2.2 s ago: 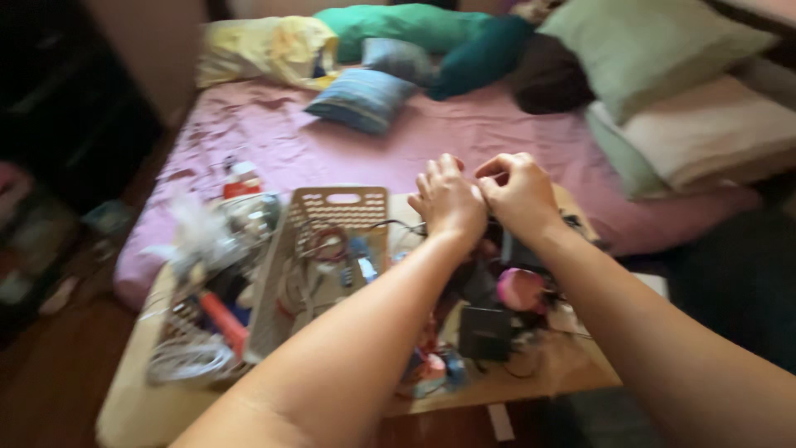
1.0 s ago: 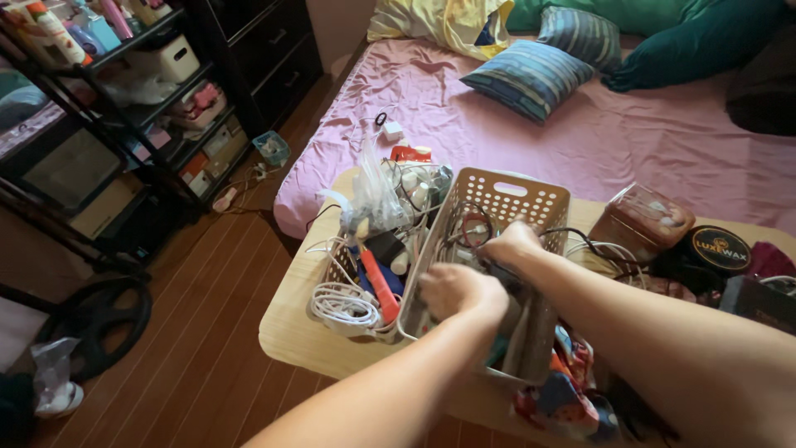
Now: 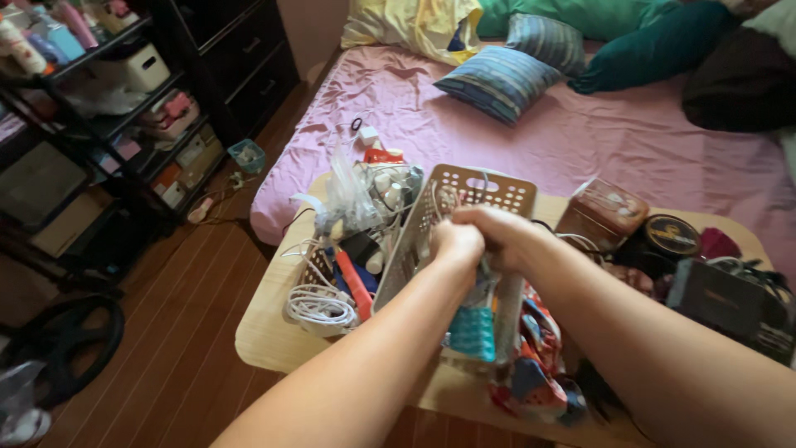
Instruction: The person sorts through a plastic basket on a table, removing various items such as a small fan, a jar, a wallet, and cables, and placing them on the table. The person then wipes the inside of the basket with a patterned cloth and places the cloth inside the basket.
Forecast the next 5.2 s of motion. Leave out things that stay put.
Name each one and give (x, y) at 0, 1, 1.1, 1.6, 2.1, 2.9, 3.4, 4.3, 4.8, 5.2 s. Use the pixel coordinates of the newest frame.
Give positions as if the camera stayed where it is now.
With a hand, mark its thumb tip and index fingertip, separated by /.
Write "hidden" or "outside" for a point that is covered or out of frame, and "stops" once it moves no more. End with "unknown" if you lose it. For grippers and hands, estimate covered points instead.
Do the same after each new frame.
bundle of tangled cables: (463, 218) (776, 250) (771, 244) (700, 245) (698, 248) (658, 238) stops
teal pill organizer: (471, 331) (471, 331) (471, 331) (471, 331) (471, 331) (471, 331) (459, 329) (439, 323) (562, 214) (710, 211)
long white pen-like tube: (499, 321) (499, 321) (499, 321) (499, 321) (499, 321) hidden hidden hidden hidden (497, 346)
left hand: (465, 222)/(467, 226) (765, 270)/(729, 241) (745, 266)/(697, 239) (678, 291)/(643, 257) (669, 267)/(642, 254) (455, 252)/(451, 250) (437, 272)/(446, 246) (446, 268)/(444, 261) (456, 260)/(458, 254) (513, 338)/(493, 332)
right hand: (454, 219)/(447, 231) (766, 258)/(745, 239) (760, 258)/(748, 235) (748, 260)/(749, 239) (749, 258)/(757, 250) (485, 276)/(481, 270) (464, 355)/(451, 284) (434, 326)/(433, 309) (560, 252)/(551, 211) (688, 234)/(704, 213)

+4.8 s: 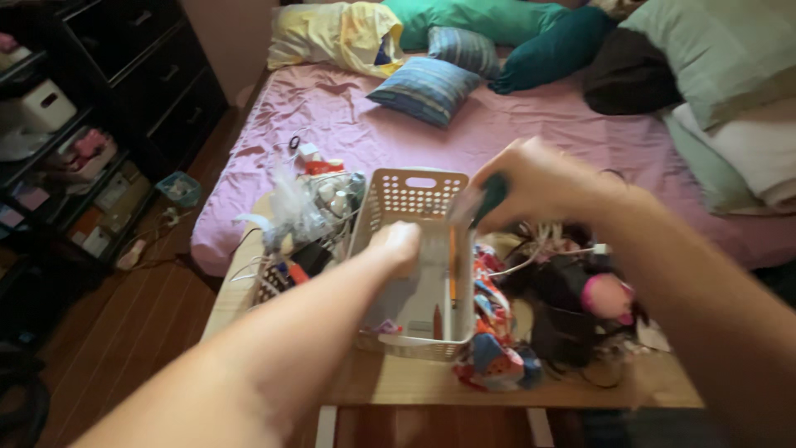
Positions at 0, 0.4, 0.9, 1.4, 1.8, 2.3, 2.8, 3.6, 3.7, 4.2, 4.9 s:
teal pill organizer: (488, 199) (607, 182) (564, 240) (536, 287) stops
orange pencil: (453, 268) (453, 268) (453, 268) (453, 268) (453, 268) (453, 268) (453, 268) (420, 232) (420, 217) (489, 159) (545, 216)
long white pen-like tube: hidden (449, 331) (456, 328) (567, 263) (564, 308) stops
white card with black clips: hidden hidden hidden (531, 240) (524, 292) stops
left hand: (403, 258)/(404, 252) (463, 322)/(444, 321) (452, 309)/(435, 301) (555, 237)/(540, 233) (553, 241)/(539, 233) (399, 324)/(395, 310) (394, 336)/(392, 318) (397, 343)/(388, 329) (393, 342)/(391, 323) (473, 190)/(461, 191) (545, 251)/(539, 238)
right hand: (488, 232)/(476, 197) (590, 203)/(600, 184) (564, 234)/(569, 204) (584, 217)/(587, 200) (596, 195)/(593, 186) (413, 315)/(422, 313) (428, 270)/(437, 237) (417, 264)/(430, 247) (417, 247)/(429, 233) (480, 180)/(481, 188) (554, 250)/(561, 240)

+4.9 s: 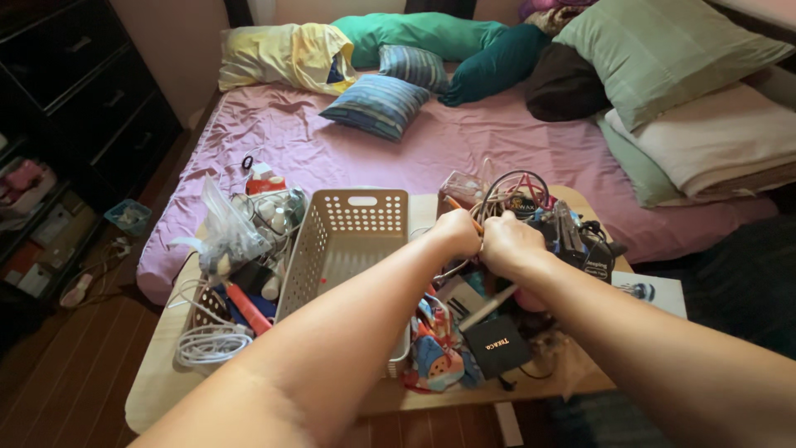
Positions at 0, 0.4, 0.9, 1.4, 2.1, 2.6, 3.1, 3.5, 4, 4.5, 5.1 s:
beige perforated plastic basket: (348, 276) (348, 276) (348, 276) (348, 276) (348, 276) (348, 276) (348, 276) (348, 276) (347, 283) (379, 198) (380, 191)
red, white and blue patterned cloth: (435, 346) (435, 346) (435, 346) (435, 346) (435, 346) (430, 360) (461, 268) (430, 197) (354, 253) (352, 250) (352, 191)
orange pencil: (465, 217) (441, 234) stops
left hand: (482, 249)/(477, 238) (442, 221)/(434, 198) (342, 250)/(337, 233) (329, 292)/(330, 285) (387, 227)/(367, 193) (448, 324)/(446, 299) (459, 176)/(462, 195) (392, 104)/(393, 109) (290, 256)/(288, 255) (330, 146)/(324, 134) (353, 122)/(341, 136)
right hand: (487, 248)/(494, 238) (468, 238)/(490, 197) (380, 243)/(379, 231) (376, 307)/(364, 279) (379, 212)/(372, 209) (477, 236)/(471, 223) (474, 213)/(475, 219) (424, 151)/(411, 155) (350, 209)/(350, 192) (320, 224)/(318, 223) (351, 217)/(345, 206)

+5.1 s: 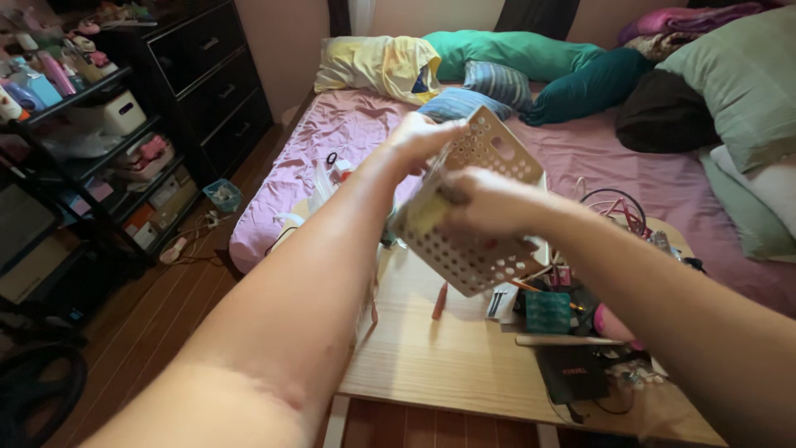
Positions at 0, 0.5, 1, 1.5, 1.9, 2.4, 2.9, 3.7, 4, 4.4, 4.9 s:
beige perforated plastic basket: (473, 202) (458, 113) (476, 194) (476, 200) (466, 211) (460, 215) (442, 210) (444, 210) (440, 201) (442, 195) (450, 195)
red, white and blue patterned cloth: (458, 197) (479, 116) hidden hidden hidden hidden hidden (495, 167) (443, 227) (454, 256) (470, 265)
left hand: (461, 131)/(443, 144) (466, 57)/(387, 80) (522, 206)/(442, 92) (534, 185)/(445, 93) (523, 185)/(451, 113) (518, 174)/(462, 118) (501, 167)/(437, 112) (482, 145)/(447, 128) (481, 157)/(428, 107) (482, 153)/(431, 106) (490, 155)/(441, 108)
right hand: (450, 223)/(443, 211) (467, 71)/(460, 68) (509, 124)/(489, 129) (525, 161)/(496, 146) (417, 177)/(394, 181) (450, 136)/(422, 133) (419, 197)/(396, 199) (517, 127)/(497, 131) (427, 168)/(407, 173) (429, 235)/(418, 243) (440, 252)/(440, 246)

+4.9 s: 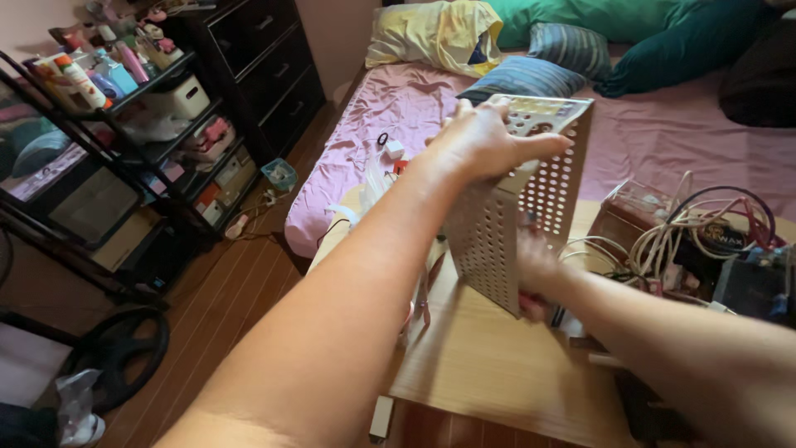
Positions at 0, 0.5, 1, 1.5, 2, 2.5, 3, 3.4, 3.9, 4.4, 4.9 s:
beige perforated plastic basket: (516, 205) (528, 202) (514, 209) (512, 209) (510, 211) (512, 205) (505, 211) (514, 206) (510, 214) (505, 215) (504, 219)
red, white and blue patterned cloth: (532, 274) (526, 277) (524, 225) (523, 298) (526, 274) (529, 252) (541, 248) (549, 246) (534, 245) hidden hidden
left hand: (568, 156)/(505, 95) (567, 162)/(509, 98) (566, 157)/(504, 101) (561, 147)/(495, 94) (558, 147)/(499, 96) (554, 150)/(500, 93) (550, 157)/(498, 99) stops
right hand: (495, 252)/(494, 244) (486, 253)/(468, 249) (527, 127)/(499, 120) (467, 237)/(460, 263) (528, 121)/(479, 116) (478, 226)/(463, 235) (474, 200)/(454, 206) (487, 262)/(498, 241) (511, 294)/(510, 255) (457, 253)/(451, 249) (488, 147)/(456, 150)

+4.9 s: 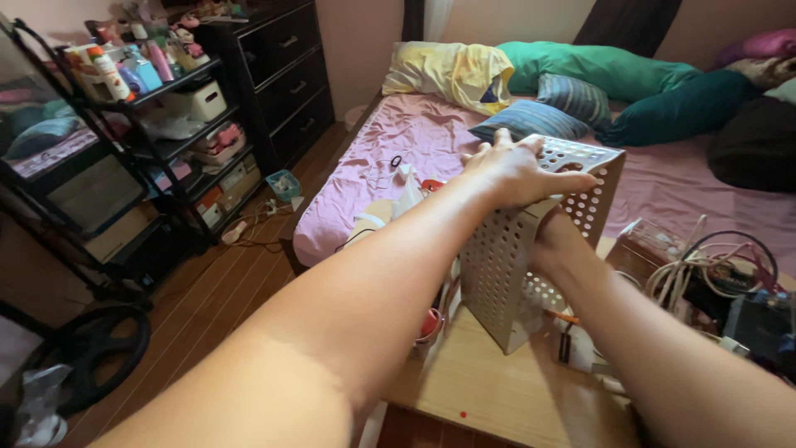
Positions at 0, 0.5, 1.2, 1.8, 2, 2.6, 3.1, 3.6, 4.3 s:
beige perforated plastic basket: (535, 239) (536, 241) (533, 239) (659, 134) (631, 180) (567, 157) (603, 223) (609, 188) (630, 216)
red, white and blue patterned cloth: hidden hidden (571, 180) (579, 284) (587, 313) (645, 262) (532, 202) (605, 246) (499, 220)
left hand: (591, 188)/(535, 128) (594, 186)/(533, 127) (590, 186)/(533, 134) (737, 153)/(700, 51) (662, 237)/(727, 96) (614, 131)/(560, 50) (501, 156)/(516, 160) (494, 162)/(472, 146) (485, 171)/(489, 175)
right hand: (525, 172)/(492, 172) (514, 191)/(487, 188) (571, 157)/(541, 147) (573, 253)/(585, 246) (578, 287)/(587, 276) (661, 210)/(702, 201) (505, 222)/(502, 177) (571, 246)/(596, 242) (492, 240)/(508, 190)

